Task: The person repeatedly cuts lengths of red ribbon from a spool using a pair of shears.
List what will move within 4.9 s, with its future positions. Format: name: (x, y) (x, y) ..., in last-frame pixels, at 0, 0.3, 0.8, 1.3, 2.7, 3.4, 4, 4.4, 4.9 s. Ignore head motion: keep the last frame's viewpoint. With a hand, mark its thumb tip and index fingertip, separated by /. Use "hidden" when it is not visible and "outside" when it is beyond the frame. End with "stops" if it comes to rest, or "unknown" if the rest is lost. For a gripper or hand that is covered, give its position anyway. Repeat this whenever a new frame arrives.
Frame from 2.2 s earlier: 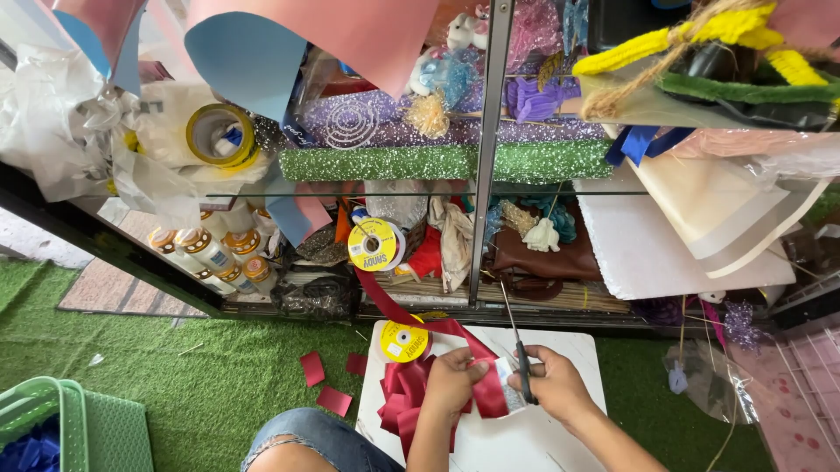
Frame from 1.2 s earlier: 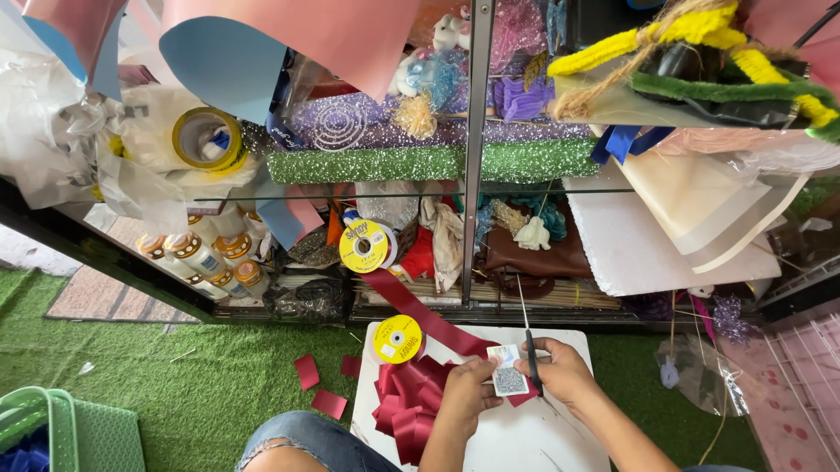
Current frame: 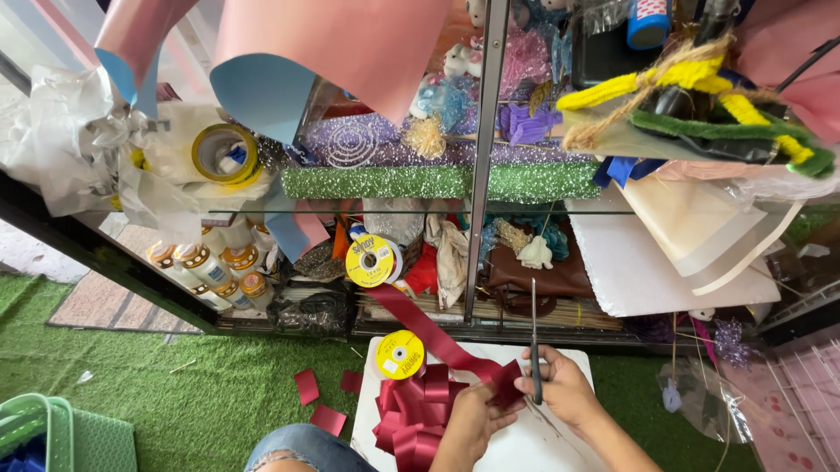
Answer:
black-handled scissors: (534, 349) (532, 356) (510, 358) (504, 371) (559, 371) (551, 394) (538, 400) (555, 389) (553, 392)
long red satin ribbon: (440, 342) (440, 344) (435, 344) (431, 345) (398, 352) (395, 349) (397, 358) stops
left hand: (495, 389)/(509, 381) (496, 367)/(500, 389) (496, 379)/(502, 373) (492, 372)/(497, 370) (467, 367)/(454, 377) (471, 374)/(444, 386) stops
right hand: (517, 382)/(522, 358) (521, 391)/(526, 368) (495, 406)/(518, 362) (510, 408)/(521, 360) (610, 390)/(568, 355) (609, 394)/(556, 379) (588, 399)/(538, 382) (618, 387)/(562, 372) (615, 390)/(559, 376)

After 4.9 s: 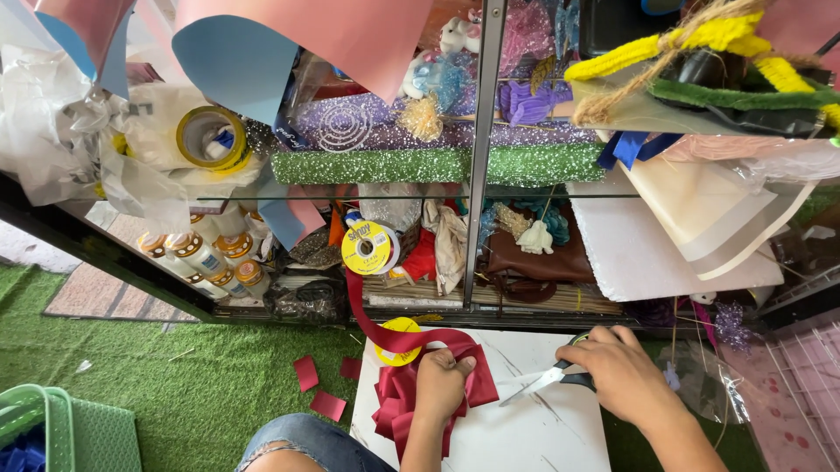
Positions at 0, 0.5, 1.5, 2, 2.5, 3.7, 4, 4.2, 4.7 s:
black-handled scissors: (553, 375) (530, 385) (522, 389) (515, 391) (528, 344) (544, 338) (536, 340) (538, 337) (530, 352)
long red satin ribbon: (396, 341) (399, 344) (393, 337) (395, 335) (400, 342) (439, 338) (440, 326) stops
small white printed card: hidden hidden hidden hidden (503, 367) (522, 376) (513, 377) stops
left hand: (472, 361)/(442, 372) (473, 360)/(444, 372) (465, 358)/(437, 370) (468, 358)/(443, 370) (479, 362)/(462, 370) (507, 357)/(527, 380) (509, 368)/(514, 361) (509, 369)/(511, 361) (505, 369)/(506, 366)
right hand: (615, 372)/(558, 359) (588, 376)/(534, 367) (578, 376)/(529, 373) (557, 379)/(520, 374) (526, 376)/(524, 341) (533, 366)/(535, 346) (524, 365)/(527, 350) (523, 361)/(527, 349) (517, 370)/(518, 353)

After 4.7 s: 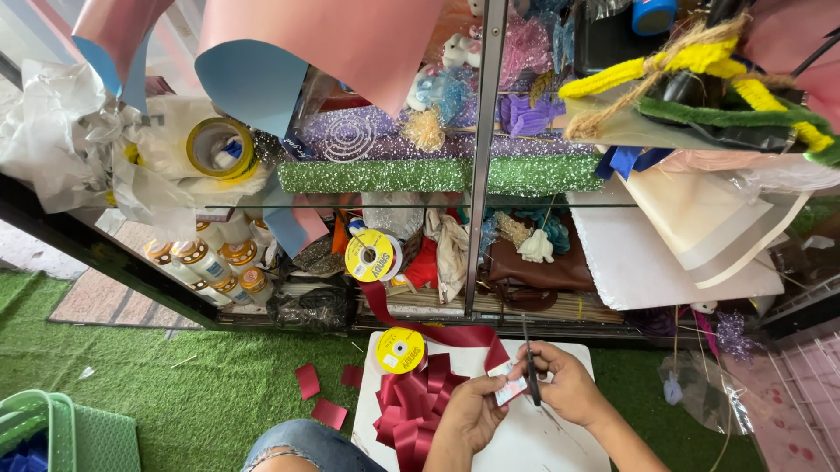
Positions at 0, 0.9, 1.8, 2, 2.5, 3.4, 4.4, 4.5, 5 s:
black-handled scissors: (529, 362) (532, 351) (523, 348) (510, 362) (505, 364) (528, 352) (500, 369) (503, 365) (512, 352)
long red satin ribbon: (440, 334) (436, 344) (429, 342) (427, 340) (427, 341) (429, 335) (417, 346) (417, 352) (412, 348)
small white printed card: (508, 383) (521, 372) hidden hidden hidden hidden hidden hidden hidden
left hand: (504, 379)/(505, 376) (510, 377)/(518, 374) (489, 365)/(492, 369) (492, 366)/(493, 367) (490, 365)/(488, 366) (488, 365)/(484, 370) (482, 366)/(485, 374) (481, 363)/(482, 373) (466, 358)/(464, 358)
right hand: (516, 380)/(516, 363) (523, 383)/(526, 364) (497, 391)/(521, 349) (494, 398)/(518, 356) (497, 395)/(517, 353) (507, 372)/(519, 350) (495, 401)/(513, 351) stops

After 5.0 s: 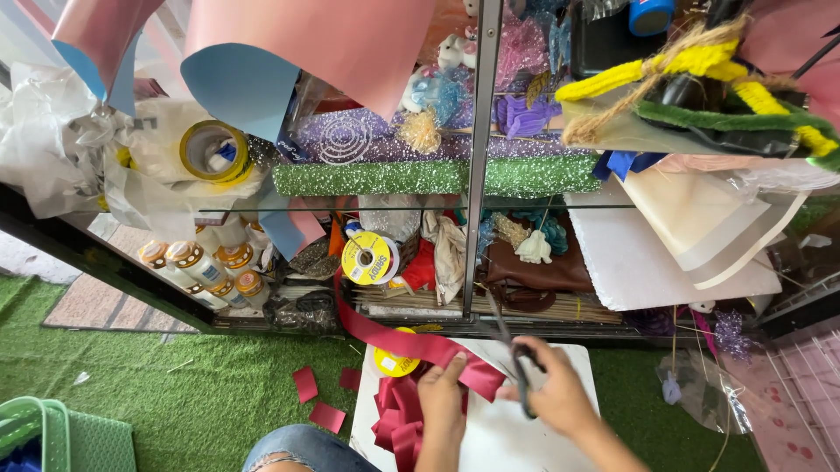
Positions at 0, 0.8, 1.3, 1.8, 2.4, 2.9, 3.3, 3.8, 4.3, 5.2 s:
black-handled scissors: (512, 349) (555, 380) (524, 406) (559, 386) (553, 387) (522, 404) (519, 410) (524, 404) (521, 428) (529, 357)
long red satin ribbon: (411, 345) (422, 328) (420, 327) (421, 326) (421, 326) (421, 325) (423, 323) (424, 324) (424, 323) (449, 330)
left hand: (466, 355)/(463, 355) (468, 355)/(445, 372) (475, 363)/(441, 379) (472, 360)/(455, 375) (474, 362)/(457, 379) (476, 363)/(458, 377) (478, 367)/(465, 380) (473, 362)/(453, 376) (470, 359)/(451, 376) (451, 396)/(458, 392)
right hand: (497, 396)/(515, 345) (614, 380)/(559, 360) (570, 391)/(525, 384) (621, 384)/(565, 371) (615, 387)/(557, 370) (572, 389)/(526, 384) (564, 396)/(521, 392) (568, 400)/(536, 393) (556, 425)/(545, 427) (524, 395)/(529, 368)

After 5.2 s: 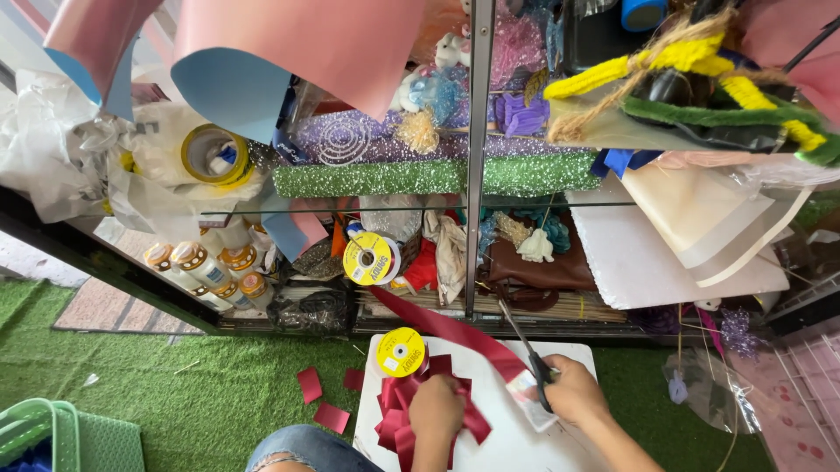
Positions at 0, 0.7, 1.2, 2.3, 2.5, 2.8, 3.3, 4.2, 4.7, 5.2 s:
black-handled scissors: (533, 357) (539, 351) (537, 355) (547, 339) (543, 350) (537, 350) (535, 348) (530, 351) (503, 367) (503, 369)
long red satin ribbon: (453, 330) (439, 334) (436, 332) (439, 339) (441, 335) (435, 343) (429, 344) (424, 349) (413, 350) (411, 358)
small white printed card: (532, 400) (522, 382) (509, 379) (530, 364) hidden hidden hidden hidden hidden hidden
left hand: (456, 397)/(463, 392) (513, 374)/(524, 385) (505, 374)/(507, 367) (500, 378)/(507, 377) (490, 363)/(502, 379) (511, 379)/(514, 376) (506, 375)/(506, 377) (499, 368)/(484, 389) (487, 362)/(484, 382) (482, 363)/(482, 370)
right hand: (528, 396)/(533, 368) (519, 371)/(526, 358) (514, 373)/(524, 373) (523, 372)/(533, 353) (522, 378)/(530, 361) (517, 377)/(525, 358) (516, 372)/(522, 355) (513, 382)/(518, 365) (499, 402)/(517, 356) (500, 408)/(517, 352)

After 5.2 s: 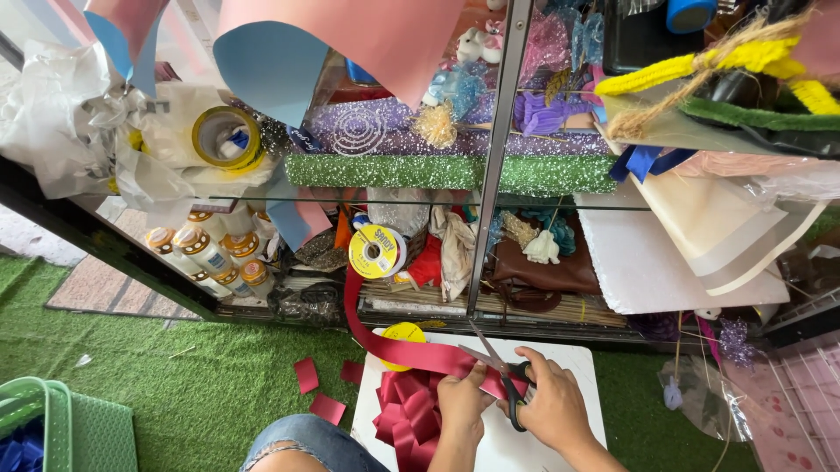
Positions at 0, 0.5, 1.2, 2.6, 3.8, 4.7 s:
black-handled scissors: (503, 368) (498, 367) (556, 391) (522, 409) (513, 412) (523, 362)
long red satin ribbon: (411, 354) (408, 347) (397, 339) (410, 331) (408, 335) (429, 333)
left hand: (482, 362)/(482, 369) (480, 358)/(476, 362) (469, 361)/(448, 369) (475, 367)/(469, 365) (469, 364)/(458, 367) (481, 379)/(470, 375)
right hand: (498, 406)/(517, 352) (487, 406)/(509, 355) (620, 389)/(561, 375) (565, 392)/(523, 393) (551, 399)/(523, 400) (510, 395)/(515, 372)

